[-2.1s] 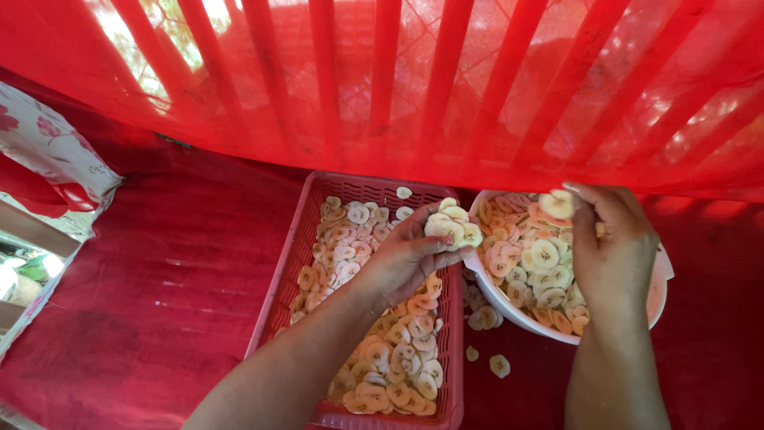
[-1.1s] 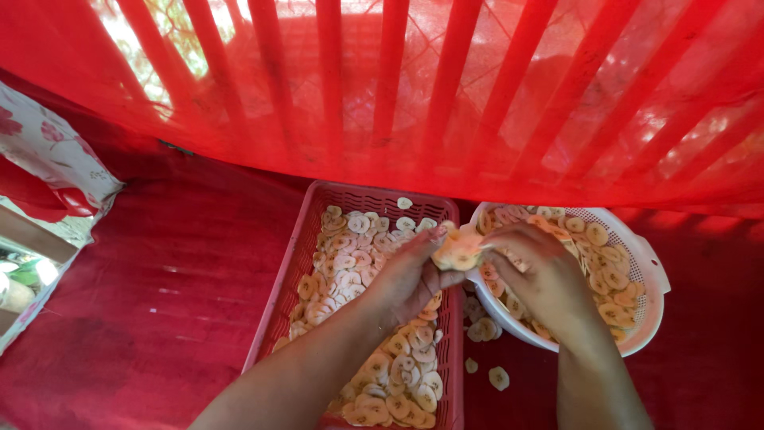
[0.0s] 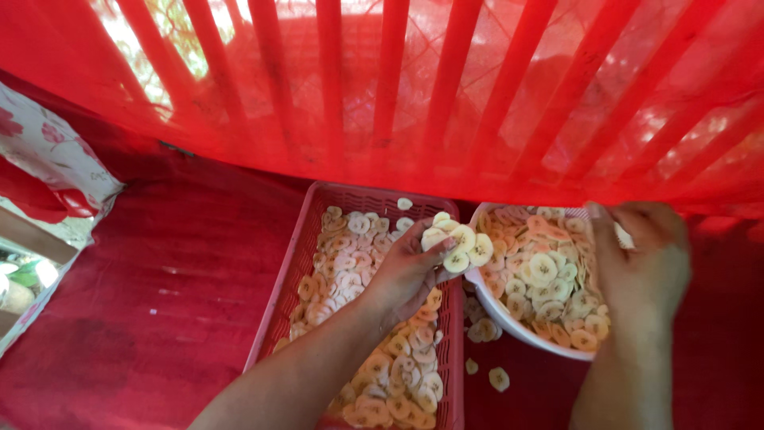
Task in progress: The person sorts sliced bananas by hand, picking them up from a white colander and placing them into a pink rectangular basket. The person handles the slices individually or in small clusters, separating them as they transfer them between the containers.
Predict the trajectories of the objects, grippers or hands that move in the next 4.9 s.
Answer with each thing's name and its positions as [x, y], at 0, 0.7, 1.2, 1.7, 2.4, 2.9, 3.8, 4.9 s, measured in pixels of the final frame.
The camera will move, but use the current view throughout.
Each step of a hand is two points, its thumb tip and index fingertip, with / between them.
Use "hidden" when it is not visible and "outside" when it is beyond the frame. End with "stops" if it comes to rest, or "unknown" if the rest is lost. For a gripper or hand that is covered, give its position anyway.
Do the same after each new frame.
bunch of banana slices: [457, 244] [449, 238] [458, 248] [452, 246] [458, 245] [476, 273] [453, 245] [451, 240]
left hand: [450, 241]/[452, 228] [449, 238]/[453, 222] [458, 250]/[460, 233] [455, 245]/[457, 235] [453, 256]/[459, 229] [471, 286]/[486, 257] [450, 247]/[455, 228] [449, 244]/[452, 223]
right hand: [592, 215]/[598, 207] [552, 234]/[550, 211] [487, 264]/[492, 223] [573, 228]/[582, 214] [584, 228]/[581, 211] [488, 250]/[488, 240] [477, 268]/[469, 252] [529, 235]/[530, 223]

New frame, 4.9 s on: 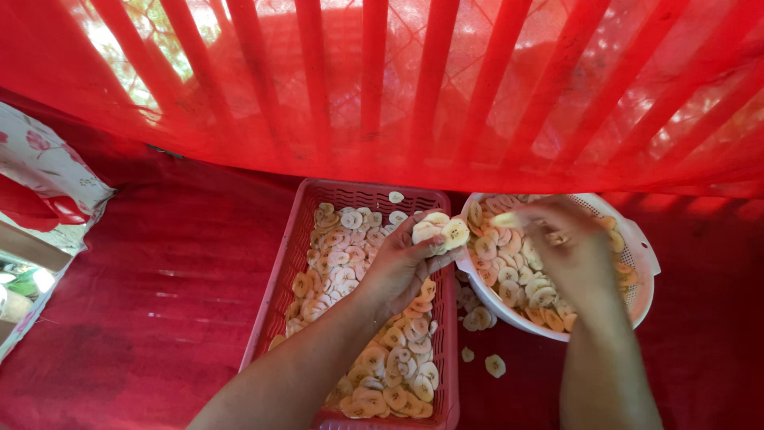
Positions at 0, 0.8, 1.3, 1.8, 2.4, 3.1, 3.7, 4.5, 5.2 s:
left hand: [438, 236]/[441, 215] [423, 225]/[446, 213] [434, 234]/[462, 222] [427, 230]/[454, 218] [428, 226]/[458, 218] [419, 219]/[452, 212] [433, 228]/[458, 221] [429, 225]/[454, 218] [433, 230]/[450, 212]
right hand: [517, 224]/[517, 212] [514, 214]/[518, 204] [461, 255]/[451, 238] [506, 225]/[516, 214] [493, 227]/[487, 217] [447, 253]/[452, 239] [453, 258]/[449, 232] [539, 210]/[538, 192] [490, 231]/[487, 210]

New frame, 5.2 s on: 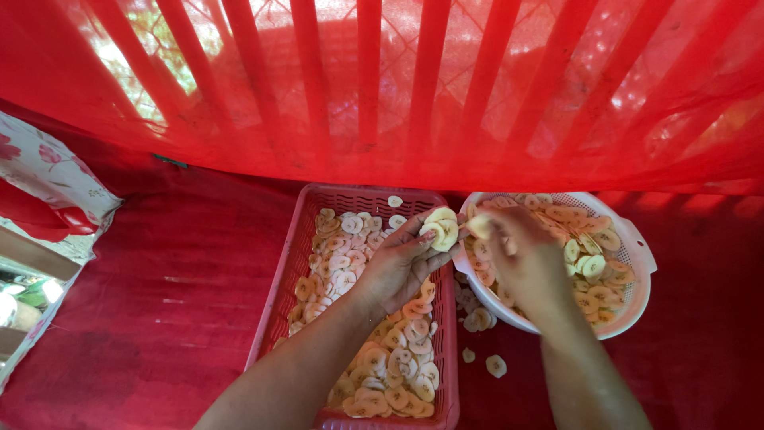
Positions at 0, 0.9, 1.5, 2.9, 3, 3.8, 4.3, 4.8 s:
bunch of banana slices: [441, 229] [439, 234] [443, 230] [447, 253] [437, 242] hidden hidden hidden
bunch of banana slices: hidden hidden hidden hidden hidden hidden [424, 315] [421, 332]
banana slice: hidden hidden hidden [476, 235] [513, 228] hidden hidden hidden
left hand: [429, 231]/[446, 213] [425, 225]/[449, 215] [429, 232]/[447, 218] [445, 244]/[453, 227] [434, 233]/[439, 217] [419, 351]/[420, 304] [417, 339]/[422, 303] [403, 358]/[426, 317]
right hand: [485, 230]/[482, 211] [438, 256]/[441, 237] [447, 253]/[452, 231] [481, 228]/[476, 215] [512, 213]/[512, 208] [531, 205]/[532, 196] [528, 205]/[530, 197] [522, 207]/[522, 197]

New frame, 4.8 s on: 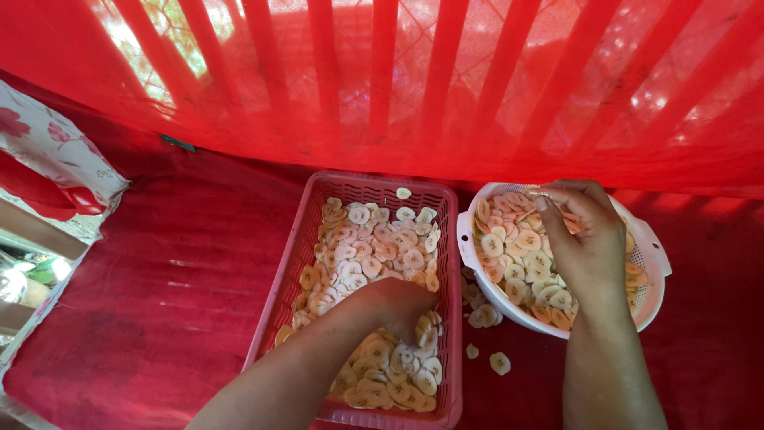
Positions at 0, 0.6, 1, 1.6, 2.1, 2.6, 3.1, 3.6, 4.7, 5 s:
bunch of banana slices: [426, 326] [408, 275] [414, 233] [434, 252] [430, 242] [437, 253] [451, 268] [443, 255] [443, 247] [445, 247]
left hand: [407, 351]/[431, 311] [406, 286]/[417, 266] [422, 220]/[431, 218] [442, 239]/[458, 238] [413, 204]/[454, 224] [421, 210]/[465, 236] [445, 230]/[479, 243] [452, 243]/[463, 240] [449, 233]/[455, 236] [450, 234]/[456, 237]
right hand: [537, 203]/[537, 192] [526, 207]/[526, 196] [450, 263]/[444, 233] [469, 241]/[463, 218] [563, 203]/[561, 188] [527, 218]/[533, 203] [488, 227]/[484, 216] [468, 244]/[465, 221] [524, 211]/[520, 207] [498, 230]/[503, 207]

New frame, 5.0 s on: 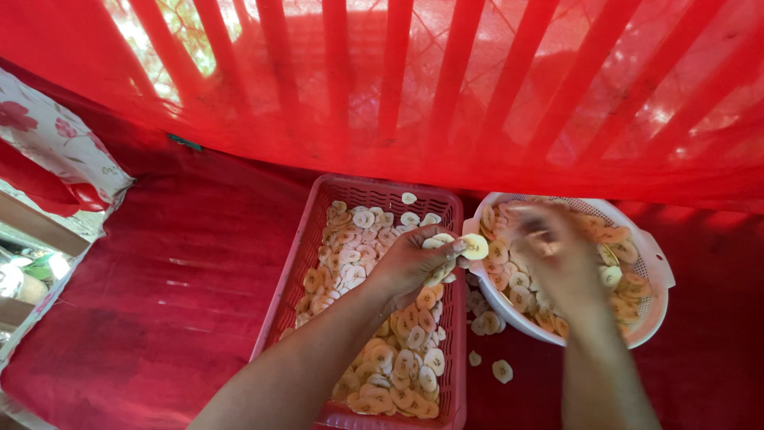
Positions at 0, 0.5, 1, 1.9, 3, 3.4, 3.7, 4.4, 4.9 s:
bunch of banana slices: [451, 253] [444, 263] [452, 267] [452, 293] [452, 274] [449, 257] [447, 251] [456, 252] [461, 246]
left hand: [456, 240]/[462, 244] [435, 227]/[466, 245] [444, 230]/[472, 246] [470, 268]/[487, 269] [466, 253]/[470, 261] [435, 244]/[450, 218] [444, 256]/[450, 210] [448, 255]/[453, 208] [446, 247]/[451, 208]
right hand: [505, 238]/[510, 215] [497, 242]/[498, 223] [465, 254]/[453, 234] [473, 262]/[465, 239] [478, 253]/[472, 233] [493, 246]/[489, 226] [455, 263]/[449, 244] [533, 223]/[536, 209] [475, 250]/[467, 230]

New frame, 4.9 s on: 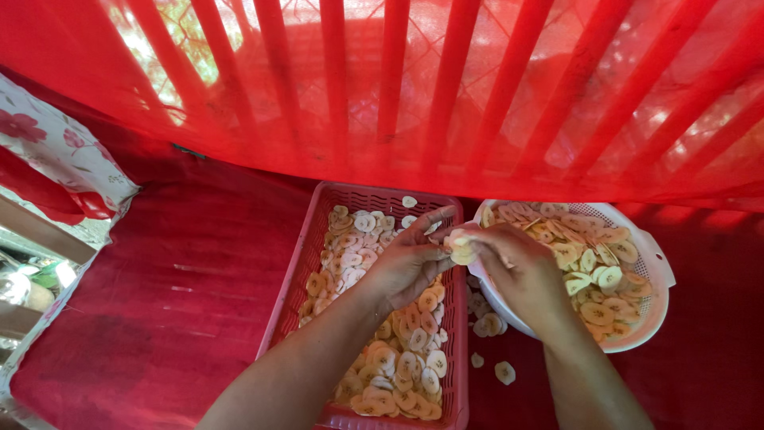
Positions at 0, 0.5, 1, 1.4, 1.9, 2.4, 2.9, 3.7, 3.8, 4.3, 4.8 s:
bunch of banana slices: [461, 247] [473, 254] [469, 254] [473, 265] [467, 257] hidden hidden hidden hidden hidden hidden
bunch of banana slices: hidden hidden hidden hidden hidden hidden [415, 275] [440, 250] [441, 251] [453, 248] [448, 268]
left hand: [446, 249]/[451, 210] [458, 256]/[458, 214] [451, 248]/[451, 212] [462, 256]/[457, 214] [460, 248]/[458, 211] [417, 340]/[430, 306] [414, 289]/[422, 267] [440, 246]/[455, 223] [437, 255]/[456, 224] [440, 238]/[456, 224] [441, 240]/[467, 236]
right hand: [475, 252]/[466, 232] [492, 241]/[491, 226] [528, 222]/[534, 213] [476, 254]/[471, 241] [476, 255]/[470, 231] [552, 217]/[553, 202] [528, 225]/[526, 212] [461, 263]/[452, 239] [461, 263]/[453, 240] [537, 219]/[535, 203] [451, 264]/[446, 244]

